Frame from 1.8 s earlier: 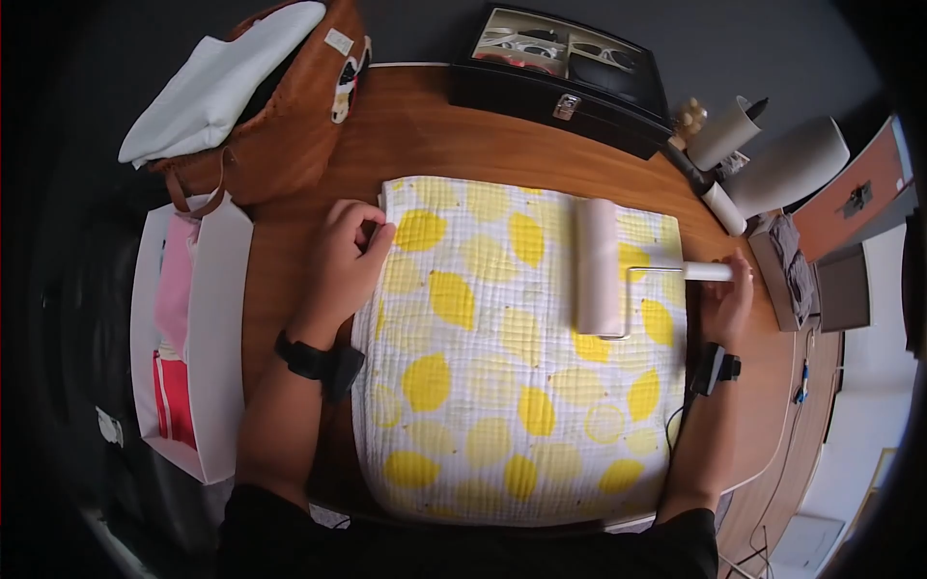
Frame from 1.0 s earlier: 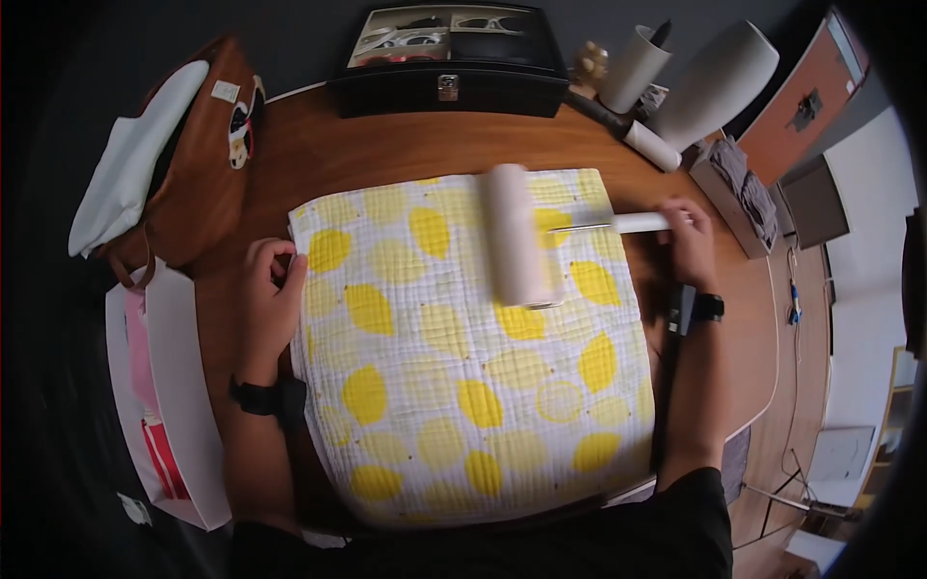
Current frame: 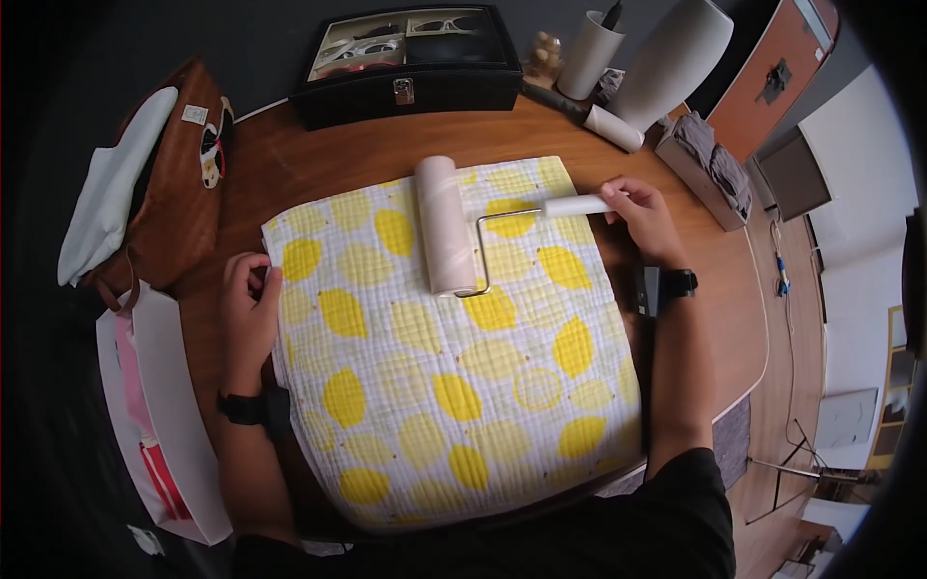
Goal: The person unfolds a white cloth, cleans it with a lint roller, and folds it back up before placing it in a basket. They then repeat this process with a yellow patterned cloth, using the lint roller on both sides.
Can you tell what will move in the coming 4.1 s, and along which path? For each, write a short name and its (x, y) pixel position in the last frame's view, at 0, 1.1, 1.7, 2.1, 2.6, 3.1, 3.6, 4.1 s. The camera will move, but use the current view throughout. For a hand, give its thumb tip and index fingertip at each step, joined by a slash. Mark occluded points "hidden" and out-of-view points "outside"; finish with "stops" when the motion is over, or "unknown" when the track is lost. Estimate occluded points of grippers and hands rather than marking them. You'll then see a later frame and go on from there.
white lint roller with long handle: (448, 226) (574, 203) (534, 229) (482, 316) (481, 307) (402, 359) (445, 325) (433, 345)
right hand: (607, 186)/(601, 193) (697, 167)/(679, 175) (665, 169)/(647, 186) (617, 197)/(605, 205) (622, 193)/(609, 200) (569, 232)/(556, 235) (627, 204)/(612, 205) (631, 246)/(621, 243)

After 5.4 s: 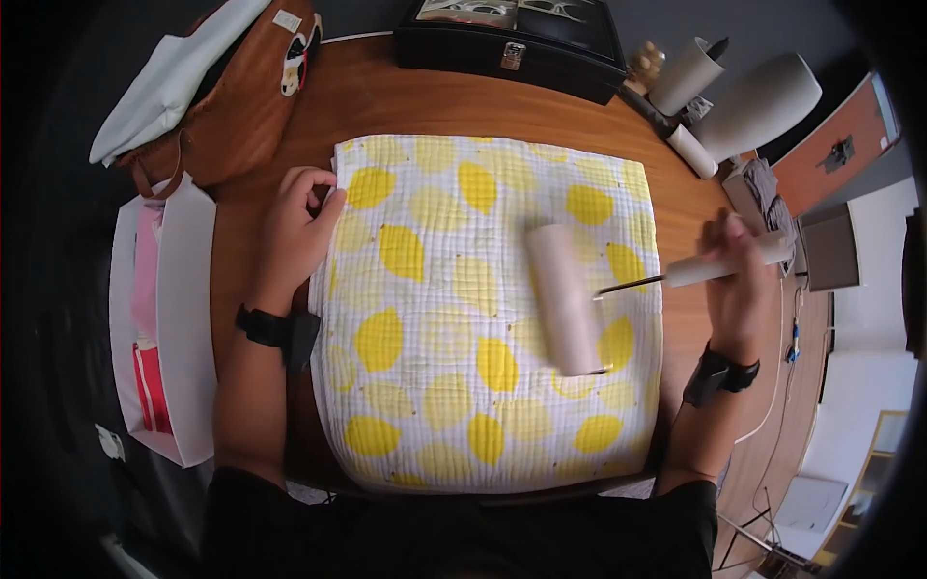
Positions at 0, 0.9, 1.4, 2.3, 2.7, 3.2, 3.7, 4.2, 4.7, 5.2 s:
white lint roller with long handle: (566, 298) (523, 343) (446, 387) (574, 329) (496, 375) (544, 300) (548, 287) (460, 324) (492, 374) (532, 334)
yellow lemon-patterned cloth: (492, 310) (492, 310) (492, 310) (492, 310) (492, 312) (504, 284) (506, 275) stops
left hand: (338, 195)/(332, 185) (338, 195)/(331, 188) (339, 195)/(334, 188) (340, 195)/(333, 189) (354, 207)/(336, 186) (366, 179)/(337, 161) (374, 191)/(341, 160) (367, 184)/(343, 160) stops
right hand: (728, 228)/(713, 242) (693, 288)/(682, 301) (597, 326)/(575, 326) (714, 238)/(692, 243) (610, 250)/(594, 265) (646, 182)/(629, 201) (662, 181)/(653, 196) (603, 219)/(586, 220) (625, 307)/(621, 311) (675, 301)/(654, 300)

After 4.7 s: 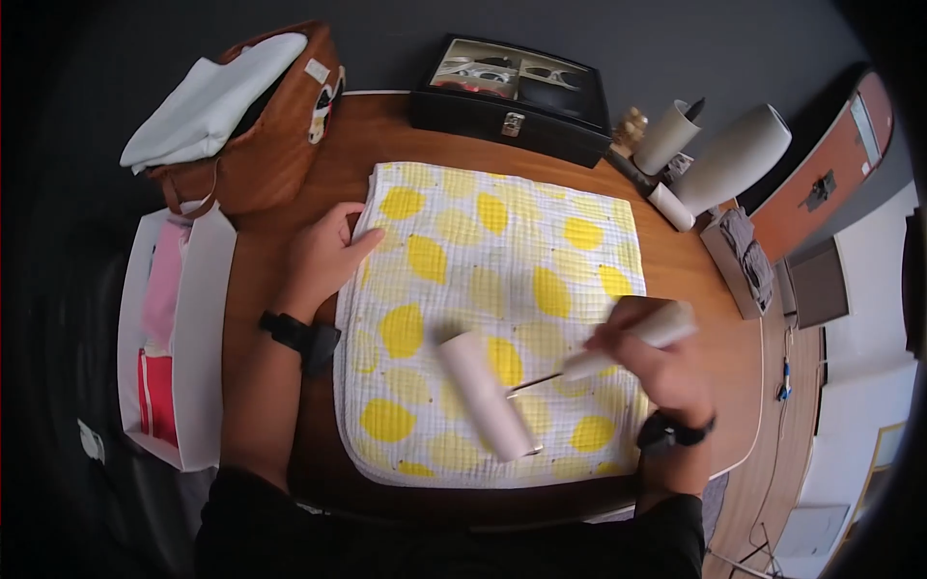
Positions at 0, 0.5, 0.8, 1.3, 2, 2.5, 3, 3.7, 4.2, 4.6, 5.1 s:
white lint roller with long handle: (488, 395) (522, 363) (387, 388) (635, 367) (489, 315) (598, 458) (566, 360) (530, 274) (550, 296) (434, 414) (616, 374)
right hand: (598, 340)/(595, 344) (639, 334)/(622, 335) (507, 402)/(490, 379) (717, 328)/(711, 339) (572, 366)/(569, 337) (616, 462)/(624, 420) (621, 435)/(640, 366) (633, 335)/(628, 298) (682, 267)/(665, 280) (564, 384)/(545, 373) (719, 353)/(710, 355)

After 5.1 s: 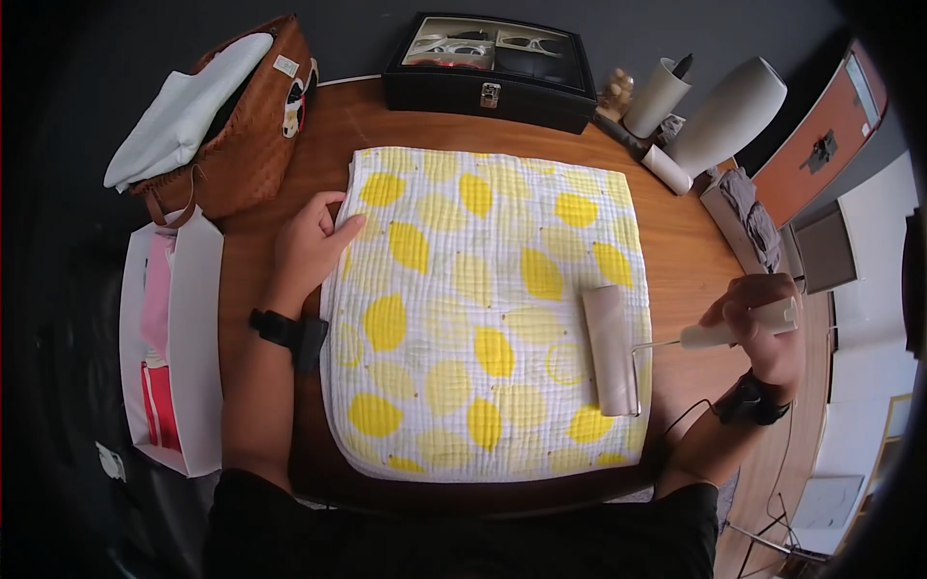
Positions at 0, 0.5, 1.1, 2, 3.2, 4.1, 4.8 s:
white lint roller with long handle: (613, 350) (384, 406) (565, 400) (376, 434) (546, 347) (477, 326) (616, 338)
right hand: (725, 323)/(716, 326) (517, 437)/(489, 412) (695, 421)/(684, 402) (511, 467)/(483, 453) (669, 368)/(668, 343) (546, 429)/(564, 407) (733, 360)/(723, 331)

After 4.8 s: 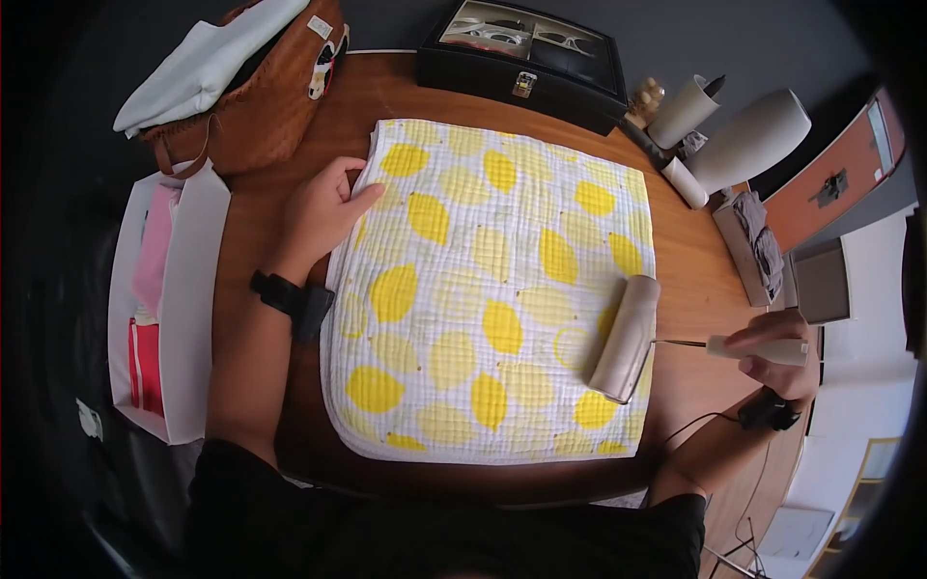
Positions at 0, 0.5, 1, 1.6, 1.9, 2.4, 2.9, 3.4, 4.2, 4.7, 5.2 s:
white lint roller with long handle: (627, 339) (498, 229) (579, 362) (458, 171) (511, 279) (470, 178) (476, 190) (461, 165) (459, 165) (484, 284) (462, 208)
right hand: (737, 372)/(731, 343) (599, 327)/(595, 279) (661, 442)/(671, 425) (559, 361)/(547, 312) (633, 485)/(607, 437) (568, 363)/(545, 329) (585, 365)/(560, 327) (569, 319)/(549, 296) (548, 353)/(536, 312) (559, 430)/(587, 404) (522, 389)/(523, 350)

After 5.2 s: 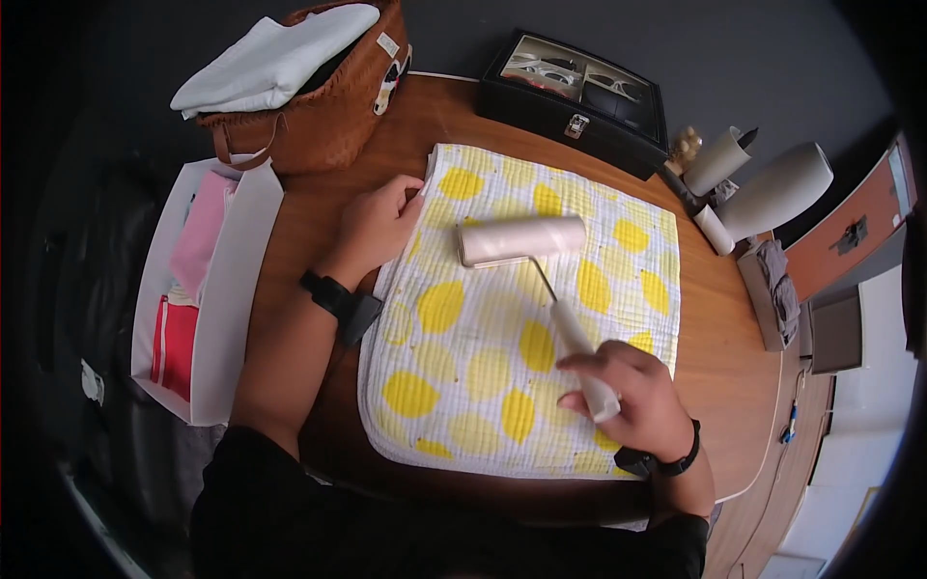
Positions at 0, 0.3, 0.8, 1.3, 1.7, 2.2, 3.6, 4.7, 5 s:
white lint roller with long handle: (524, 240) (538, 373) (526, 248) (537, 270) (538, 270) (548, 287) (543, 301) (529, 251) (534, 280)
right hand: (560, 407)/(567, 371) (576, 522)/(587, 492) (586, 409)/(574, 375) (593, 414)/(596, 390) (599, 403)/(610, 361) (634, 372)/(640, 340) (578, 433)/(578, 416) (681, 270)/(670, 276) (688, 272)/(680, 284)

